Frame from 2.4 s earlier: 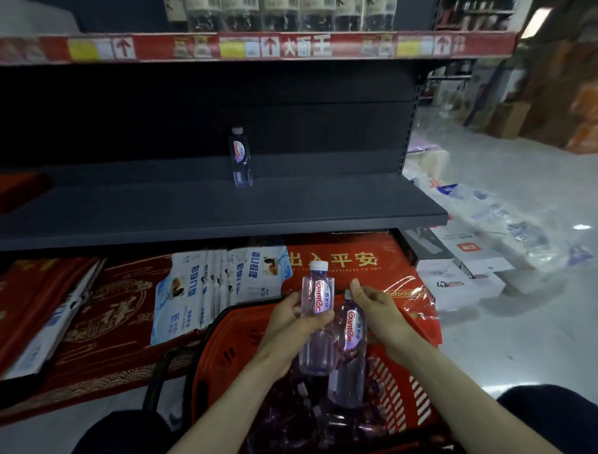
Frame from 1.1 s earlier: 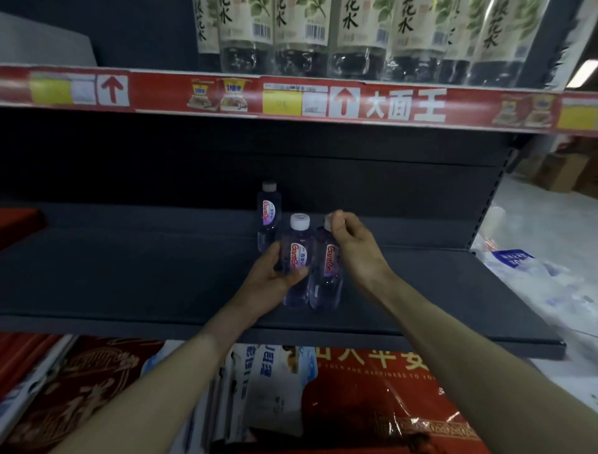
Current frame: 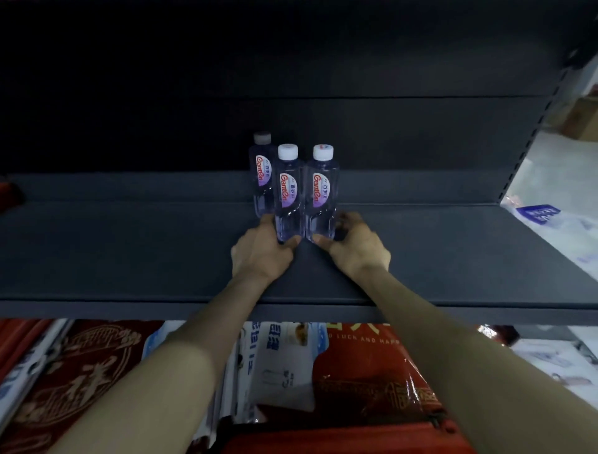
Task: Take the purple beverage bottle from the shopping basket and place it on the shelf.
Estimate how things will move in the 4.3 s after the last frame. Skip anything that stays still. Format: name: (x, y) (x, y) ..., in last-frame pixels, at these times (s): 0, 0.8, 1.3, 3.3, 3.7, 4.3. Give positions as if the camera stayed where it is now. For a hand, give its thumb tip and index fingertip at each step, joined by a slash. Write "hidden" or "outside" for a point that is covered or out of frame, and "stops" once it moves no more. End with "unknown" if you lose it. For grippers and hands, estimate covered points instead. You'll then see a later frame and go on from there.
left hand: (299, 234)/(278, 220) (305, 250)/(280, 230) (355, 426)/(323, 358) unknown
right hand: (313, 232)/(335, 218) (319, 241)/(334, 232) (404, 441)/(386, 407) outside outside outside

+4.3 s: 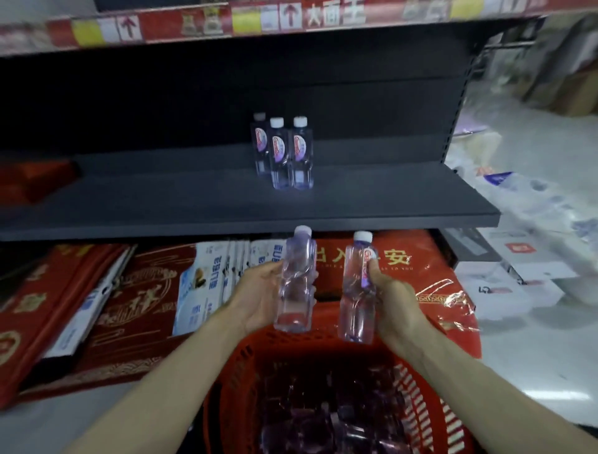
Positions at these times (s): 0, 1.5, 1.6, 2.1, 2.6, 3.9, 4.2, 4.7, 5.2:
purple beverage bottle with white cap: (297, 280) (314, 256) (314, 252) (317, 249) (328, 176) (326, 158) stops
purple beverage bottle with white cap: (359, 287) (347, 259) (348, 255) (351, 243) (358, 182) (353, 158) (351, 156) stops
left hand: (285, 263)/(306, 268) (331, 249)/(324, 240) (331, 251)/(323, 235) (335, 253)/(327, 228) (346, 171)/(330, 153) (332, 188)/(318, 193) (328, 187)/(316, 193) (324, 182)/(313, 191) (324, 179)/(313, 189)
right hand: (365, 263)/(352, 275) (343, 248)/(343, 239) (342, 249)/(346, 235) (347, 244)/(357, 221) (351, 177)/(366, 158) (343, 182)/(359, 175) (342, 179)/(357, 172) (342, 180)/(359, 171) (345, 179)/(356, 162)

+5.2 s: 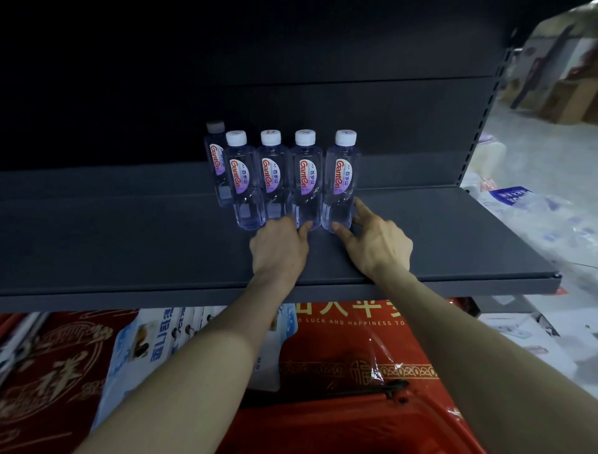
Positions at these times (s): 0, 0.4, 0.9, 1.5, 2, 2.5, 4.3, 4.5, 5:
left hand: (307, 218)/(292, 230) (310, 233)/(297, 237) (310, 376)/(309, 330) outside outside outside outside/(301, 433) (301, 442)/(311, 425) outside/(315, 427)
right hand: (337, 219)/(353, 194) (332, 224)/(357, 223) (352, 384)/(349, 342) outside outside outside outside/(346, 382) outside/(339, 387) (355, 442)/(347, 413)

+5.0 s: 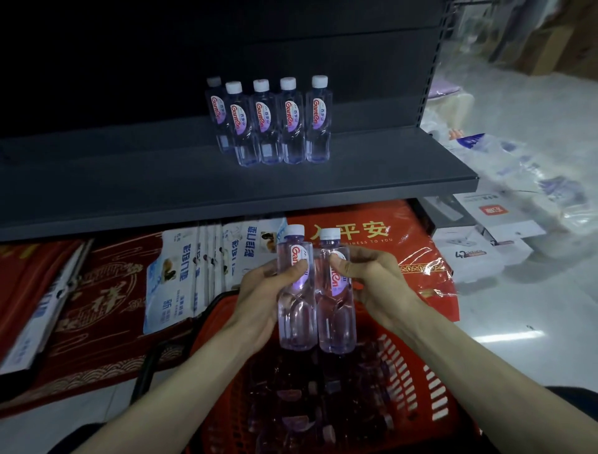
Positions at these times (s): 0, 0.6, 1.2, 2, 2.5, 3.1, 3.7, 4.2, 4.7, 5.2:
purple beverage bottle with white cap: (296, 288) (298, 264) (329, 142) (354, 119) (350, 119) (346, 116) stops
purple beverage bottle with white cap: (334, 291) (332, 268) (365, 145) (382, 122) (378, 120) (372, 116) stops
left hand: (306, 272)/(307, 267) (308, 250)/(304, 235) (338, 149)/(328, 132) (369, 140)/(343, 128) (349, 156)/(334, 157) (346, 149)/(334, 157) (347, 151)/(335, 160) (351, 164)/(336, 163) (333, 213)/(330, 193) (303, 338)/(306, 325)
right hand: (330, 262)/(326, 255) (331, 255)/(328, 230) (365, 142)/(362, 117) (370, 131)/(393, 105) (369, 156)/(382, 139) (366, 150)/(381, 138) (366, 149)/(378, 143) (360, 159)/(375, 156) (356, 223)/(356, 200) (339, 340)/(329, 327)

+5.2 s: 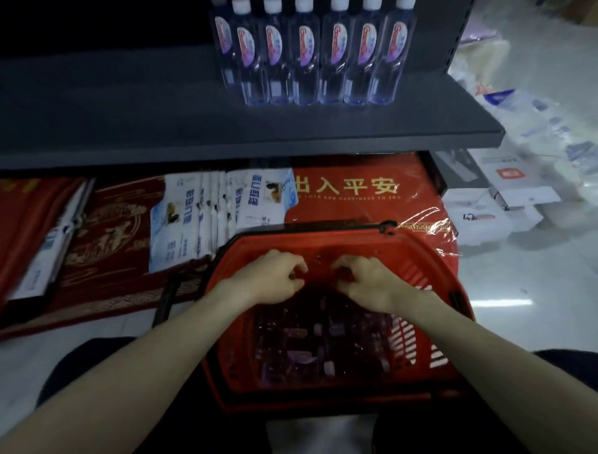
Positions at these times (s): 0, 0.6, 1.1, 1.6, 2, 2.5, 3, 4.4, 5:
purple beverage bottle with white cap: (297, 367) (297, 367) (300, 365) (300, 368) (308, 355) (303, 278) (306, 212) (317, 197) (409, 67)
purple beverage bottle with white cap: hidden hidden (357, 303) (360, 306) (357, 312) (356, 269) (357, 213) (365, 193) (455, 69)
left hand: (303, 283)/(307, 271) (288, 346)/(297, 324) (297, 372)/(313, 355) (305, 379)/(311, 358) (303, 370)/(306, 340) (316, 278)/(308, 253) (323, 190)/(313, 203) (335, 207)/(321, 179) (414, 94)/(409, 49)
right hand: (338, 287)/(330, 275) (357, 329)/(365, 326) (373, 318)/(369, 328) (366, 311)/(367, 324) (356, 305)/(358, 303) (360, 254)/(361, 262) (360, 199)/(347, 195) (355, 195)/(355, 180) (439, 81)/(456, 48)

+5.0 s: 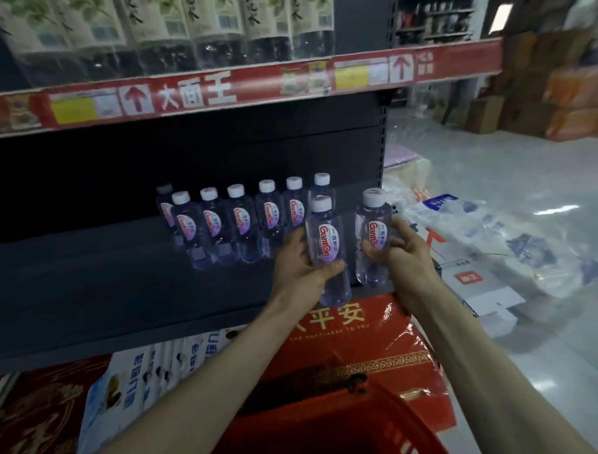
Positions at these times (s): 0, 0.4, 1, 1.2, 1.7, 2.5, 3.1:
purple beverage bottle with white cap: (328, 252) (349, 233) (354, 226) (358, 217) (348, 207) stops
purple beverage bottle with white cap: (373, 238) (381, 232) (384, 229) (387, 220) (374, 207) stops
left hand: (341, 267)/(327, 230) (359, 249)/(343, 214) (360, 250)/(348, 242) (363, 240)/(342, 227) (351, 240)/(343, 240) (357, 244)/(346, 241) (355, 249)/(344, 241)
right hand: (362, 248)/(370, 220) (372, 235)/(384, 212) (372, 262)/(393, 243) (377, 252)/(397, 235) (368, 236)/(388, 227) (373, 231)/(387, 216) (365, 249)/(390, 236)

